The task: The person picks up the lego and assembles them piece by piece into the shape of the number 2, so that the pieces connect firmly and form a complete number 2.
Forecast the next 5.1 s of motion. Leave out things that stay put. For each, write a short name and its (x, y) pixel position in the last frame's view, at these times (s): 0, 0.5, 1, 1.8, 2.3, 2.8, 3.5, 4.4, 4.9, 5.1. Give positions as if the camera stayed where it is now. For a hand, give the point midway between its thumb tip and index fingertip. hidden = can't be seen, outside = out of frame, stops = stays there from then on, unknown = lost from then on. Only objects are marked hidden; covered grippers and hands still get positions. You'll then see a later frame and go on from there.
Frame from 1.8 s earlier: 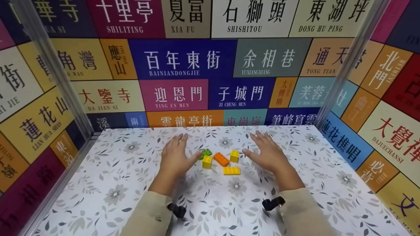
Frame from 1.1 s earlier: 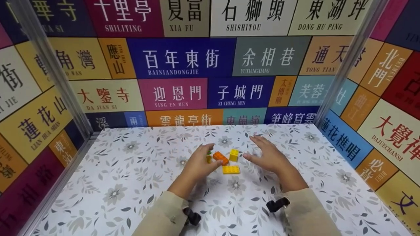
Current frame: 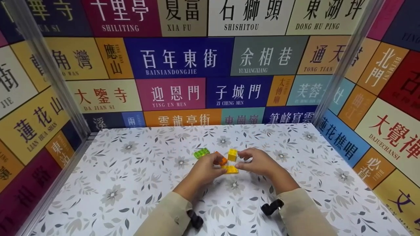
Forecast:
long yellow lego brick: (231, 170) (229, 169) (229, 170) (227, 168) (220, 166) (213, 169) (209, 173) stops
left hand: (230, 162) (228, 167) (227, 168) (224, 167) (218, 164) (211, 165) (207, 170) stops
right hand: (240, 156) (239, 164) (239, 167) (237, 165) (230, 163) (223, 165) (219, 170) (219, 170) (228, 156) (233, 152)

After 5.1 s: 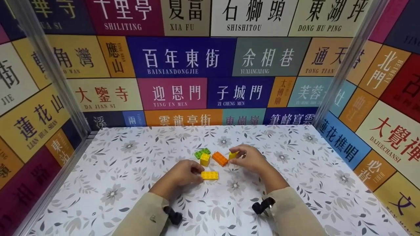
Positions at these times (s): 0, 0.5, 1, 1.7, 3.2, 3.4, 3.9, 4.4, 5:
small square yellow lego brick: (233, 155) (233, 155) (233, 155) (233, 154) (214, 157) (210, 158) (206, 165) (206, 169) (206, 170)
right hand: (234, 153) (238, 149) (239, 151) (239, 150) (221, 153) (216, 153) (212, 160) (212, 165) (212, 167)

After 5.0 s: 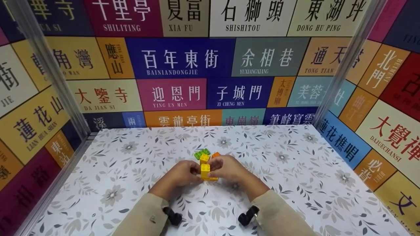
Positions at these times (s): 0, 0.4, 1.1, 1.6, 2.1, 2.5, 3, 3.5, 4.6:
right hand: (212, 168) (211, 168) (211, 168) (211, 168) (211, 164) (211, 165) (212, 165) (212, 165) (227, 155)

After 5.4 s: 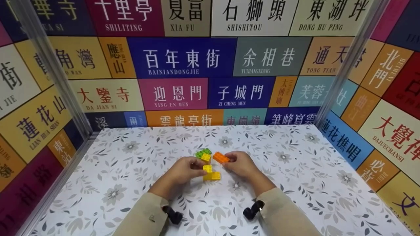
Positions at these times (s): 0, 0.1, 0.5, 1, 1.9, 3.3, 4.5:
long orange lego brick: (221, 158) (221, 158) (222, 156) (219, 155) (214, 159) (212, 166) (212, 167)
right hand: (228, 157) (228, 157) (229, 154) (227, 153) (223, 157) (221, 162) (221, 163)

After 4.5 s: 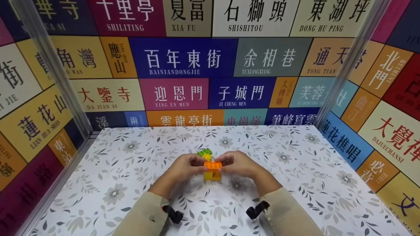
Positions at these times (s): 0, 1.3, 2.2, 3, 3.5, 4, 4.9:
small square yellow lego brick: (207, 158) (207, 158) (206, 156) (210, 154) (214, 152) (217, 154) (217, 159)
right hand: (221, 163) (221, 151) (213, 154) (215, 150) (219, 147) (222, 148) (223, 153)

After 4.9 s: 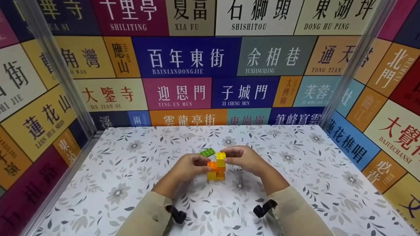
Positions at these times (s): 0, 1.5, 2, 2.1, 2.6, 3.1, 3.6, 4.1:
right hand: (226, 153) (226, 154) (226, 154) (226, 155) (226, 155) (226, 154) (229, 149) (222, 145)

